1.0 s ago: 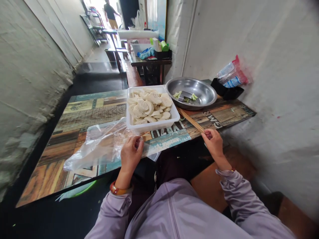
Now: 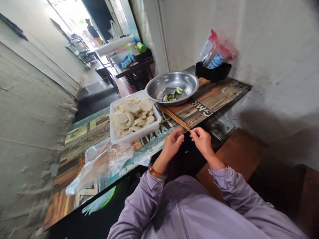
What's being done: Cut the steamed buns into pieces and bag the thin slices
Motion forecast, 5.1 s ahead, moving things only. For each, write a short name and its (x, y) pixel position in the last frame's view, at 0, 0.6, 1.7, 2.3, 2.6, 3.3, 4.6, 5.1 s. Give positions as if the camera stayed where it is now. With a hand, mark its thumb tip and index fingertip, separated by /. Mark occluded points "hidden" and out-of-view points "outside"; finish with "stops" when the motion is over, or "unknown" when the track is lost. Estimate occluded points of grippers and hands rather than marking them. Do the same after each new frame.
thin bamboo skewer: hidden (213, 135) (159, 161) (153, 173) (167, 156) (169, 155) (168, 155) (162, 176)
oblong steamed bun slice: hidden hidden hidden hidden hidden hidden (128, 131) (128, 155)
left hand: (185, 136)/(184, 132) (187, 126)/(186, 125) (159, 172)/(159, 164) (151, 162)/(153, 163) (122, 131)/(124, 129) (131, 112)/(131, 109) (124, 133)/(122, 130) (122, 158)/(125, 154)
right hand: (191, 131)/(191, 134) (231, 144)/(229, 146) (157, 148)/(163, 150) (149, 151)/(150, 154) (157, 142)/(159, 146) (157, 140)/(158, 144) (158, 141)/(159, 144) (150, 163)/(149, 163)

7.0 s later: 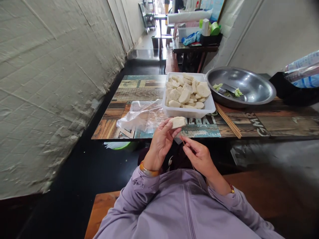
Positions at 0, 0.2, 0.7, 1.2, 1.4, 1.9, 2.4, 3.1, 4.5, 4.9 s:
thin bamboo skewer: (191, 158) (191, 157) (191, 158) (191, 157) (193, 159) (196, 159) (195, 160) (196, 161) (208, 155) (214, 155)
oblong steamed bun slice: (177, 122) (177, 123) (177, 123) (177, 125) (178, 126) (181, 130) (182, 133) (184, 135) (201, 129) (204, 129)
left hand: (174, 122)/(172, 120) (174, 123)/(172, 119) (174, 123)/(173, 119) (175, 125)/(173, 120) (176, 126)/(175, 122) (176, 129)/(177, 120) (180, 132)/(179, 127) (182, 134)/(183, 131) (186, 99)/(188, 95) (182, 96)/(191, 95)
right hand: (184, 147)/(179, 137) (186, 146)/(179, 135) (185, 147)/(178, 135) (184, 145)/(177, 135) (185, 144)/(177, 135) (187, 146)/(181, 140) (188, 147)/(181, 144) (189, 145)/(184, 147) (202, 138)/(197, 141) (207, 138)/(202, 142)

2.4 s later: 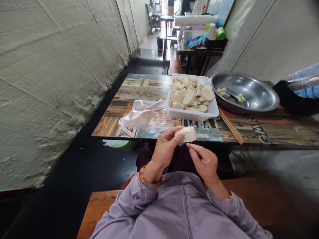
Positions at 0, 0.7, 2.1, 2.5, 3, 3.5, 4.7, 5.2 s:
thin bamboo skewer: (198, 164) (199, 164) (211, 159) (217, 160) (214, 160) (206, 161) (203, 161) (203, 160)
oblong steamed bun slice: (186, 135) (188, 138) (204, 132) (208, 133) (206, 133) (194, 135) (191, 135) (191, 135)
rounded steamed bun slice: hidden hidden hidden hidden (193, 102) (188, 117) (188, 122) (189, 123)
left hand: (184, 134)/(184, 129) (187, 136)/(187, 134) (191, 102)/(193, 97) (187, 98)/(196, 97) (200, 99)/(192, 97) (191, 113)/(189, 113) (192, 121)/(190, 119) (192, 122)/(190, 119)
right hand: (191, 149)/(184, 146) (192, 148)/(186, 150) (206, 142)/(200, 144) (211, 142)/(205, 145) (208, 143)/(202, 144) (197, 145)/(193, 148) (194, 144)/(189, 148) (195, 142)/(193, 148)

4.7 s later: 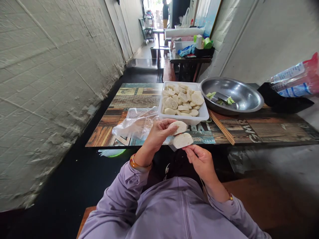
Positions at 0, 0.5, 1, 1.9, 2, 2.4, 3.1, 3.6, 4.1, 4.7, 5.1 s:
thin bamboo skewer: (195, 165) (195, 164) (195, 165) (192, 166) (192, 166) (190, 166) (186, 168) (204, 142) (207, 136) stops
oblong steamed bun slice: (183, 140) (183, 140) (183, 143) (181, 144) (181, 145) (179, 146) (175, 147) (201, 122) (206, 119) (206, 122) (204, 121)
rounded steamed bun slice: (178, 127) (179, 129) (178, 132) (175, 133) (175, 134) (174, 135) (170, 136) (199, 113) (203, 110) (203, 114) (201, 113)
thick steamed bun piece: hidden hidden hidden hidden hidden hidden (170, 111) (170, 111) (173, 110) (183, 110) (187, 108)
left hand: (180, 127)/(180, 124) (181, 128)/(180, 124) (181, 128)/(183, 129) (180, 129)/(182, 130) (181, 129)/(182, 130) (179, 131)/(181, 132) (174, 132)/(176, 133) (170, 106)/(168, 107) (172, 114)/(170, 109) (190, 114)/(181, 102) (191, 113)/(184, 102)
right hand: (186, 149)/(182, 153) (186, 147)/(185, 152) (185, 150)/(184, 154) (185, 152)/(183, 157) (185, 152)/(183, 157) (183, 151)/(183, 158) (179, 153)/(178, 159) (198, 130)/(196, 136) (203, 125)/(199, 131) (203, 127)/(200, 132) (202, 128)/(200, 134)

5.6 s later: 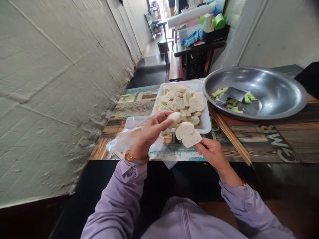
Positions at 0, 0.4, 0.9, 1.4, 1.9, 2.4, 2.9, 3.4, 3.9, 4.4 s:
thin bamboo skewer: (204, 152) (205, 152) (204, 155) (196, 161) (182, 161) (206, 145) (196, 123) stops
oblong steamed bun slice: (192, 138) (193, 138) (191, 138) (183, 143) (166, 148) (189, 127) (182, 115) stops
rounded steamed bun slice: (185, 130) (186, 129) (184, 129) (177, 132) (159, 137) (183, 117) (175, 108) stops
thick steamed bun piece: (174, 119) (176, 118) (175, 117) (163, 120) (139, 126) (146, 123) (157, 116) (170, 124) (169, 128) (165, 131)
green-handled scissors: hidden hidden hidden hidden hidden hidden hidden hidden (215, 129) (219, 143)
left hand: (175, 121)/(178, 114) (178, 118)/(180, 111) (174, 114)/(177, 114) (164, 122)/(168, 115) (138, 131)/(145, 120) (145, 128)/(147, 115) (158, 115)/(156, 109) (172, 125)/(172, 114) (169, 128)/(172, 118) (164, 132)/(168, 122)
right hand: (195, 144)/(196, 151) (195, 144)/(197, 151) (193, 144)/(194, 151) (182, 152)/(184, 159) (161, 155)/(166, 164) (185, 135)/(186, 141) (196, 117)/(192, 117) (219, 127)/(214, 124) (212, 133)/(214, 131) (219, 144)/(214, 136)

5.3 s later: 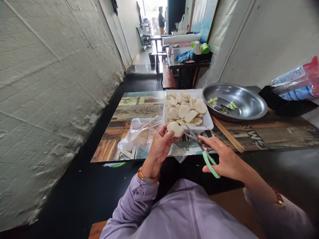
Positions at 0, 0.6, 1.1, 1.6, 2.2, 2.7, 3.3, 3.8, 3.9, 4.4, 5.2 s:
thin bamboo skewer: (200, 123) (200, 123) (200, 123) (200, 123) (200, 123) (200, 123) (200, 123) (200, 123) (200, 123) (203, 123) (205, 131)
thick steamed bun piece: (175, 129) (176, 129) (179, 129) (178, 129) (180, 131) (174, 126) (173, 127) (174, 125) (173, 123) (174, 121) (171, 112)
green-handled scissors: (202, 147) (198, 146) (199, 145) (201, 146) (198, 142) (210, 147) (214, 140) (213, 138) (213, 138) (213, 138) hidden
small steamed bun sliver: hidden hidden hidden hidden (186, 122) (189, 143) stops
left hand: (175, 131)/(174, 124) (177, 131)/(176, 125) (179, 129)/(177, 126) (179, 130)/(176, 125) (182, 130)/(179, 127) (174, 126)/(172, 121) (171, 126)/(170, 121) (174, 123)/(174, 121) (173, 121)/(173, 120) (177, 122)/(175, 115) (175, 113)/(173, 110)
right hand: (203, 167)/(199, 139) (196, 155)/(192, 138) (198, 152)/(194, 139) (198, 156)/(195, 139) (194, 147)/(192, 137) (208, 152)/(205, 140) (217, 144)/(212, 139) (230, 139)/(219, 137) (237, 135)/(227, 133) (211, 131)/(205, 124) (200, 130)/(196, 128)

